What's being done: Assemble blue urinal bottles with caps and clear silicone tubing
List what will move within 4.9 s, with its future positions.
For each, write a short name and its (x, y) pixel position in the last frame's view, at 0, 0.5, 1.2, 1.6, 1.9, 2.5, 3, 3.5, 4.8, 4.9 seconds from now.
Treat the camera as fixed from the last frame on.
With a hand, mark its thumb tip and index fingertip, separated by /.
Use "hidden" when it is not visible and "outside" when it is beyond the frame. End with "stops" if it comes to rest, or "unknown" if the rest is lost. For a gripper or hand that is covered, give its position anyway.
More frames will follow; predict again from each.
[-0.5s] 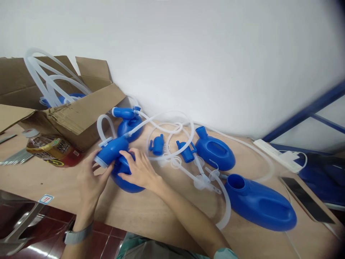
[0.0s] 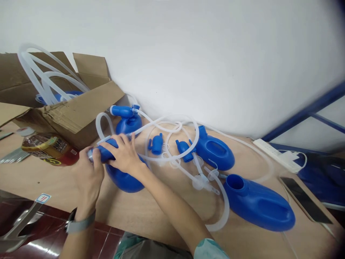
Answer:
blue funnel receiver with hook: (106, 151) (102, 152) (101, 157) (105, 151) (105, 151) (105, 152) (106, 151) hidden (140, 165) (143, 169)
blue urinal bottle: (127, 175) (127, 175) (127, 175) (127, 175) (127, 175) (127, 175) (127, 175) (122, 176) (119, 170) (119, 170)
clear silicone sleeve with ring: (91, 155) (84, 160) (72, 169) (124, 163) (171, 159) hidden hidden hidden hidden hidden
long clear tube with cap: (181, 155) (181, 155) (181, 155) (181, 155) (181, 155) (181, 155) (181, 155) (181, 155) (192, 155) (192, 154)
left hand: (94, 151)/(91, 147) (93, 155)/(87, 156) (89, 163)/(83, 160) unknown
right hand: (105, 158)/(100, 144) (99, 159)/(99, 143) (98, 163)/(94, 149) (100, 160)/(100, 142) (99, 160)/(100, 143) (100, 160)/(100, 142) (113, 159)/(113, 141) (117, 161)/(122, 153) (160, 141)/(160, 149) (166, 137)/(165, 145)

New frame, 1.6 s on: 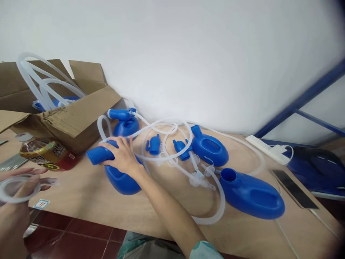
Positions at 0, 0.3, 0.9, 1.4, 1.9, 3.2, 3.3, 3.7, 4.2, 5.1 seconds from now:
blue funnel receiver with hook: (103, 153) (103, 152) (104, 153) (104, 152) hidden (139, 163) (141, 167) (155, 174) (148, 164) (138, 151)
blue urinal bottle: (125, 177) (125, 177) (125, 177) (125, 177) (122, 174) (118, 170) stops
clear silicone sleeve with ring: (123, 163) (168, 156) hidden hidden hidden hidden hidden hidden hidden (169, 149)
long clear tube with cap: (175, 155) (175, 155) (175, 155) (175, 155) (175, 155) (187, 151) (187, 151) (193, 143) (197, 134) (211, 168)
right hand: (99, 160)/(99, 144) (98, 161)/(99, 144) (99, 161)/(99, 144) (112, 159)/(112, 142) (116, 161)/(120, 154) (157, 140)/(157, 148) (162, 136)/(162, 144) (173, 129)/(171, 138) (187, 125)/(187, 140) (150, 152)/(156, 137)

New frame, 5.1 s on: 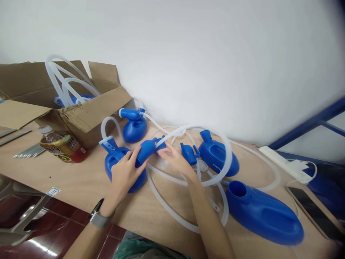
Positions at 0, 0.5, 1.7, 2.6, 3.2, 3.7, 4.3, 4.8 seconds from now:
blue funnel receiver with hook: (144, 152) (139, 143) (134, 145) stops
long clear tube with cap: (218, 178) (201, 165) (189, 158) (189, 160) (188, 164) (184, 165) stops
long clear tube with cap: (213, 206) (213, 206) (213, 206) (213, 206) (213, 206) (213, 206) (213, 206) (209, 200)
left hand: (145, 157)/(138, 146) (144, 145)/(135, 138) (118, 147)/(119, 146) (102, 117)/(102, 126) (139, 94)/(142, 95) (118, 142)/(105, 149) (144, 137)/(131, 145) (143, 170)/(138, 159)

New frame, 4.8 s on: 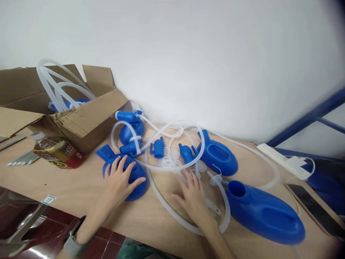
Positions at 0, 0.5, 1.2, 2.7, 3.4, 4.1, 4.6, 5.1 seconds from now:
blue funnel receiver with hook: (131, 148) (131, 148) (131, 147) (104, 168) stops
blue urinal bottle: (125, 177) (100, 170) (91, 156) stops
blue urinal bottle: (132, 132) (132, 132) (132, 132) (132, 131) (155, 138) stops
blue funnel receiver with hook: (127, 117) (127, 117) (127, 117) (130, 115) (156, 124) stops
clear silicone sleeve: (116, 115) (116, 115) (116, 115) hidden hidden hidden (139, 123) (162, 141)
long clear tube with cap: (208, 201) (220, 181) (228, 179) (219, 172) stops
left hand: (141, 173)/(136, 162) (111, 166)/(105, 161) (121, 152)/(126, 145) (137, 121)/(133, 110) (160, 127)/(157, 117) unknown
right hand: (174, 191)/(176, 175) (197, 179)/(199, 177) (205, 175)/(205, 174) (211, 175)/(209, 170) (174, 135)/(173, 127) (153, 129)/(155, 118) (154, 131)/(155, 117) (157, 130)/(155, 117)

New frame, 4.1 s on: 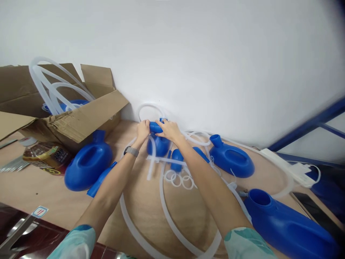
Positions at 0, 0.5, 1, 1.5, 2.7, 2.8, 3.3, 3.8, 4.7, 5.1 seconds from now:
blue urinal bottle: (158, 145) (158, 145) (158, 145) (158, 145) (158, 145) (158, 145) (158, 145) (156, 150) (151, 147) (155, 149)
blue funnel receiver with hook: (156, 127) (156, 128) (156, 128) (157, 128) (156, 131) (156, 131) (158, 130) (150, 131) (141, 124) (146, 126)
long clear tube with cap: (197, 140) (197, 140) (197, 140) (197, 140) (197, 140) (197, 140) (197, 140) (197, 140) (197, 140) (200, 153)
clear silicone sleeve: hidden (139, 127) (164, 146) (175, 202) stops
white plastic ring: hidden (148, 127) (148, 127) (148, 126) (145, 129) (158, 145) (168, 196) stops
right hand: (154, 133)/(156, 122) (155, 135)/(156, 121) (158, 135)/(156, 121) (158, 137)/(156, 121) (158, 140)/(155, 124) (158, 140)/(154, 124) (158, 136)/(157, 123) (150, 137)/(157, 118) (152, 136)/(160, 124) (160, 134)/(159, 129)

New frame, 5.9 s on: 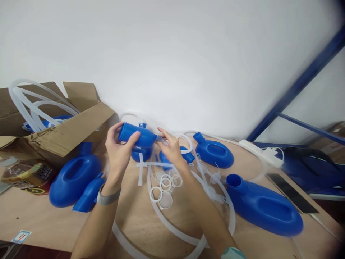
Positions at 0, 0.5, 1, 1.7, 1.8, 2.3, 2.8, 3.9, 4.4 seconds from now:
blue funnel receiver with hook: (137, 136) (138, 138) (139, 138) (140, 139) (141, 139) (141, 141) (142, 145) hidden (96, 148)
long clear tube with cap: (186, 150) (186, 143) (187, 145) (188, 148) (188, 147) (190, 147) (195, 148) (179, 141) (179, 148)
left hand: (137, 131)/(124, 123) (138, 132)/(126, 124) (139, 133)/(123, 124) (139, 135)/(125, 127) (139, 133)/(125, 128) (138, 134)/(126, 129) (141, 139)/(128, 135) unknown
right hand: (155, 140)/(154, 129) (159, 152)/(154, 144) (156, 145)/(154, 135) (156, 144)/(156, 132) (157, 143)/(157, 131) (159, 149)/(157, 137) (156, 150)/(158, 143) (177, 144)/(181, 149) (145, 149)/(146, 144)

